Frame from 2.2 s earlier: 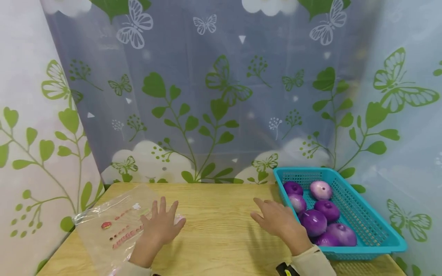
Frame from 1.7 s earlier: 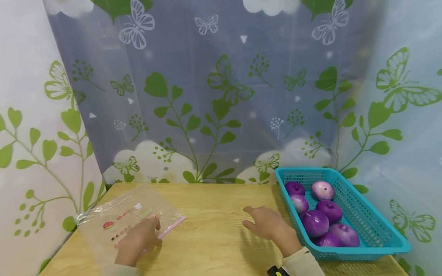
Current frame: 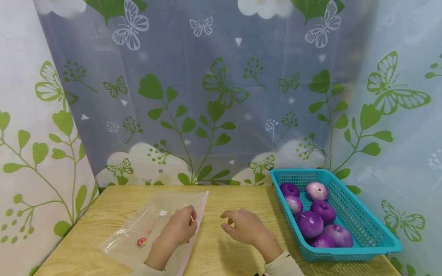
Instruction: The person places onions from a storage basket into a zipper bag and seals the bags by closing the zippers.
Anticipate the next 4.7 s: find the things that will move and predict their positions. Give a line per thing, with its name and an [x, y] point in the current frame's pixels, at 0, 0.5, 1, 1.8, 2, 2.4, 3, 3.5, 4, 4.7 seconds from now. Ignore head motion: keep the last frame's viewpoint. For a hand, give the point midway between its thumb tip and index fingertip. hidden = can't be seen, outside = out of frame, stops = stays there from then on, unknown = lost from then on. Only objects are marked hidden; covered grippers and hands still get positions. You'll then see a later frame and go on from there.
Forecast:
clear zipper bag with pink seal: [157, 232] [173, 231] [177, 233] [185, 227] [185, 225] [183, 224] [188, 226] [181, 226] [178, 227] [177, 233]
left hand: [197, 218] [211, 221] [215, 226] [213, 219] [211, 218] [213, 214] [209, 218] [209, 221] [208, 219] [206, 216]
right hand: [221, 219] [216, 222] [218, 220] [222, 214] [222, 214] [222, 217] [223, 213] [224, 226] [226, 230] [225, 231]

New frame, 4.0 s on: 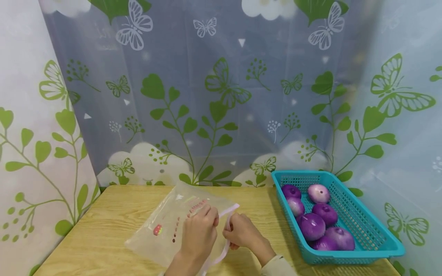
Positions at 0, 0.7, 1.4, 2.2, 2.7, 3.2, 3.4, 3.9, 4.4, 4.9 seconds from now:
clear zipper bag with pink seal: [180, 228] [179, 234] [181, 236] [183, 237] [182, 241] [183, 244] [183, 245] [184, 244] stops
left hand: [210, 220] [208, 217] [199, 208] [203, 212] [194, 206] [194, 208] [195, 213] [196, 216] [195, 213] [199, 212]

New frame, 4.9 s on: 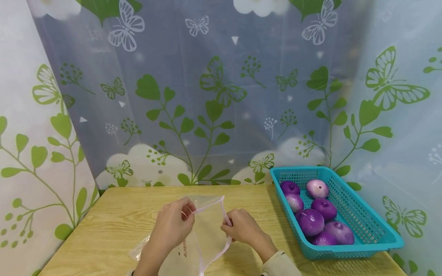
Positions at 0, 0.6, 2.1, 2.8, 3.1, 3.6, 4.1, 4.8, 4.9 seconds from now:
left hand: [197, 211] [198, 209] [200, 208] [199, 205] [199, 206] [200, 206] [204, 205] [206, 219] [205, 221]

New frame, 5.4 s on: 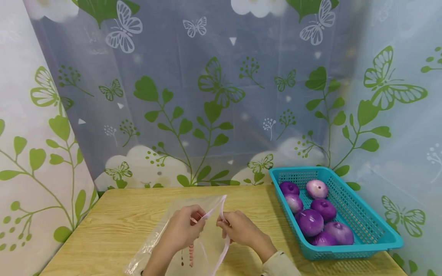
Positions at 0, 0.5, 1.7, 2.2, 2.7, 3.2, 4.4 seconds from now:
left hand: [208, 216] [207, 208] [205, 213] [201, 209] [198, 209] [202, 213] [204, 212]
right hand: [218, 221] [218, 221] [220, 217] [224, 216] [226, 218] [226, 219] [230, 217]

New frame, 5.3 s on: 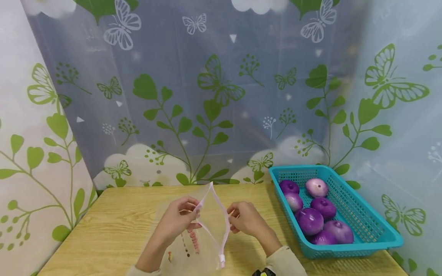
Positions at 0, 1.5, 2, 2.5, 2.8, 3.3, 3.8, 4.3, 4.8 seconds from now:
clear zipper bag with pink seal: [191, 239] [178, 234] [176, 236] stops
dark purple onion: [311, 221] [311, 221] [311, 221] [310, 222] [310, 222] [308, 215] [295, 197] [263, 197] [245, 200]
right hand: [228, 213] [279, 199] [300, 208] [298, 211] [299, 213] [299, 205] [286, 189] [258, 190] [242, 194]

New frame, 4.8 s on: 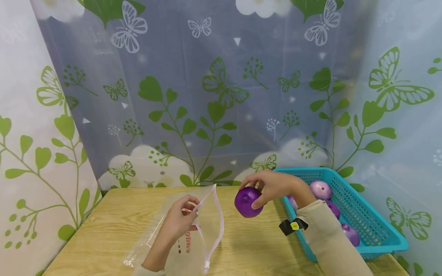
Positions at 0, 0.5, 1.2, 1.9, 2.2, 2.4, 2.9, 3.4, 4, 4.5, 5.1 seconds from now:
clear zipper bag with pink seal: [180, 238] [180, 237] [185, 241] stops
dark purple onion: [249, 202] [235, 205] [227, 212] [224, 215] [221, 215] [210, 229] [200, 231] [196, 232] stops
right hand: [245, 196] [233, 199] [225, 206] [222, 207] [219, 207] [219, 206] [224, 204] [236, 194] [267, 183] [281, 186] [289, 194]

